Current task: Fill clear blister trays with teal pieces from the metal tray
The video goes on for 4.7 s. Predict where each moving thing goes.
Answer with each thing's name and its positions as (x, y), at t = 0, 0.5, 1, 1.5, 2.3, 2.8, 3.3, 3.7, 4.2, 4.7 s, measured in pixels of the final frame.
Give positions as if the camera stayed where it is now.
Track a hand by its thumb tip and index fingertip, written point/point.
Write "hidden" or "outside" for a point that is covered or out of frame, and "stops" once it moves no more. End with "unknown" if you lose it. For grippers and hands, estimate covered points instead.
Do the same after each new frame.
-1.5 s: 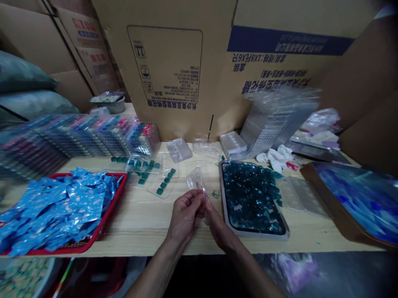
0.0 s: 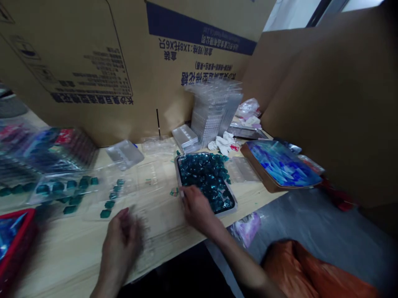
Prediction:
clear blister tray: (143, 234) (152, 213) (124, 233) stops
teal square piece: hidden hidden (159, 200) (142, 206) (137, 221) (142, 222) (147, 222) (150, 223) (153, 221) hidden
teal square piece: hidden hidden (166, 206) (149, 214) (154, 213) hidden hidden hidden hidden hidden
left hand: (138, 220)/(127, 208) (158, 210)/(159, 202) (155, 198)/(154, 197) (136, 210)/(134, 204) (150, 215)/(149, 209) (148, 230)/(152, 223) (144, 229)/(151, 222) (147, 226)/(149, 219) (148, 219)/(149, 216) (144, 203)/(150, 203)
right hand: (185, 200)/(177, 189) (201, 169)/(199, 166) (161, 200)/(162, 199) (150, 214)/(155, 213) (157, 219)/(151, 213) (158, 229)/(152, 229) (154, 228)/(149, 230) (156, 225)/(153, 223) (158, 215)/(154, 218) (200, 183)/(198, 177)

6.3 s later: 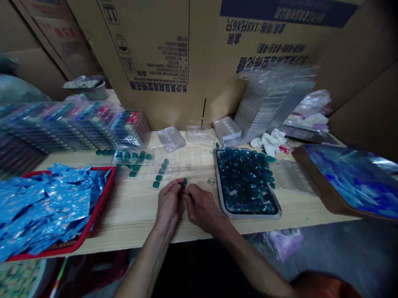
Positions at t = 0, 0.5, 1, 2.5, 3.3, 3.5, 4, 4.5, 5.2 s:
teal square piece: (188, 194) (182, 206) (183, 206) (189, 190) (186, 187) (185, 186) (192, 188) (183, 182) (183, 182)
teal square piece: hidden hidden hidden hidden hidden hidden hidden (241, 168) (191, 188)
left hand: (181, 182)/(179, 179) (174, 186)/(175, 181) (184, 187)/(189, 187) (190, 194)/(189, 187) (183, 192)/(189, 191) (185, 195)/(190, 195) (191, 198)/(196, 193) (183, 195)/(189, 193) (190, 189)/(188, 182)
right hand: (186, 199)/(183, 201) (186, 211)/(183, 209) (185, 209)/(183, 208) (192, 194)/(189, 190) (243, 177)/(240, 173) (242, 180)/(239, 176) (242, 182)/(238, 177) (240, 168)/(241, 167) (193, 188)/(193, 183)

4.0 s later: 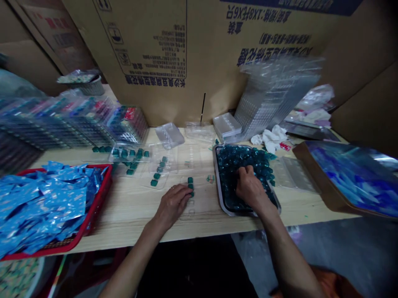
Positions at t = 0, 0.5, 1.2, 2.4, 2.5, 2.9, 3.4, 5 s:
clear blister tray: (191, 195) (182, 191) hidden (180, 190) (180, 190) (181, 190) (183, 183) (184, 186)
teal square piece: (191, 186) (181, 179) stops
teal square piece: hidden (241, 165) (189, 186) (180, 188) (180, 188) (182, 184) stops
left hand: (190, 196)/(195, 191) (182, 193)/(187, 191) (189, 187)/(187, 180) (176, 194)/(176, 191) (177, 193)/(180, 189) (177, 199)/(185, 196) (184, 191)/(187, 189) (160, 194)/(156, 185)
right hand: (242, 179)/(238, 174) (240, 165)/(241, 164) (191, 185)/(191, 181) (194, 203)/(187, 201) (193, 204)/(186, 202) (193, 201)/(187, 198) (248, 166)/(246, 164) unknown

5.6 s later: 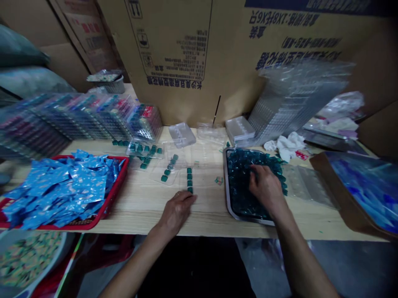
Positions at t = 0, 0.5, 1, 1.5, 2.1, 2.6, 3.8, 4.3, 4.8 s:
clear blister tray: (190, 185) (188, 212) (83, 158) (127, 151) (127, 144) stops
clear blister tray: (201, 156) (193, 161) (183, 167) (180, 179) (194, 198) (199, 193) (194, 203) stops
teal square piece: (189, 171) (189, 197) hidden hidden hidden hidden hidden hidden hidden
teal square piece: (190, 176) (188, 205) hidden hidden hidden hidden hidden hidden hidden
teal square piece: (190, 183) (186, 213) hidden hidden hidden hidden hidden hidden hidden
left hand: (188, 201)/(199, 198) (184, 243)/(192, 239) (78, 170)/(80, 164) (122, 151)/(124, 150) (191, 190)/(184, 180) (192, 187)/(195, 180) (196, 185)/(194, 180) (197, 191)/(196, 184) (197, 199)/(198, 189)
right hand: (252, 173)/(249, 167) (200, 173)/(191, 163) (186, 169)/(181, 163) (188, 194)/(184, 181) (199, 223)/(196, 219) (255, 175)/(253, 168) (198, 190)/(196, 187) (198, 194)/(197, 193) (199, 198)/(198, 199)

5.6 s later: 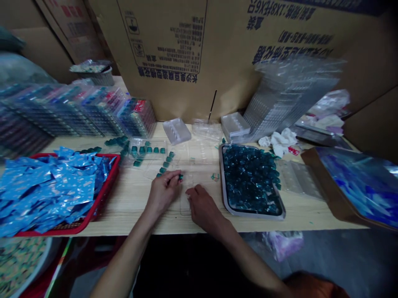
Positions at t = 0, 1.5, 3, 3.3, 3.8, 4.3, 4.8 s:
teal square piece: (180, 176) (189, 175) stops
teal square piece: hidden hidden hidden hidden (215, 177) (199, 181) (188, 177)
left hand: (181, 177)/(183, 172) (197, 182)/(196, 176) (189, 181)/(195, 180) (190, 179)/(196, 179) (192, 181)/(196, 180) (197, 175)/(197, 173) (189, 174)/(189, 170)
right hand: (192, 199)/(186, 195) (198, 186)/(197, 184) (267, 170)/(264, 164) (261, 169)/(258, 165) (219, 176)/(217, 174) (204, 182)/(199, 177) (205, 180)/(204, 176)

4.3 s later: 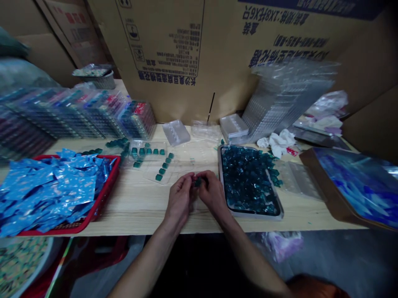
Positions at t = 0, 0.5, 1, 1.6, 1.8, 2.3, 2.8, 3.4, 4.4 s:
teal square piece: (197, 182) (186, 177) (190, 181) (188, 183) stops
teal square piece: hidden (202, 182) (201, 185) (200, 188) (198, 189) (197, 190) (193, 190) (190, 189) (186, 190)
left hand: (195, 176)/(195, 173) (187, 175)/(187, 171) (190, 182)/(190, 176) (180, 184)/(180, 180) (187, 189)/(194, 189) (189, 191)/(193, 193) (194, 189)/(194, 185) (192, 190)/(190, 184) (182, 193)/(184, 189)
right hand: (202, 182)/(197, 177) (203, 181)/(202, 177) (192, 184)/(193, 186) (201, 186)/(196, 185) (201, 188)/(195, 187) (199, 190)/(194, 188) (195, 192)/(192, 185) (193, 193)/(193, 190) (197, 187)/(196, 183)

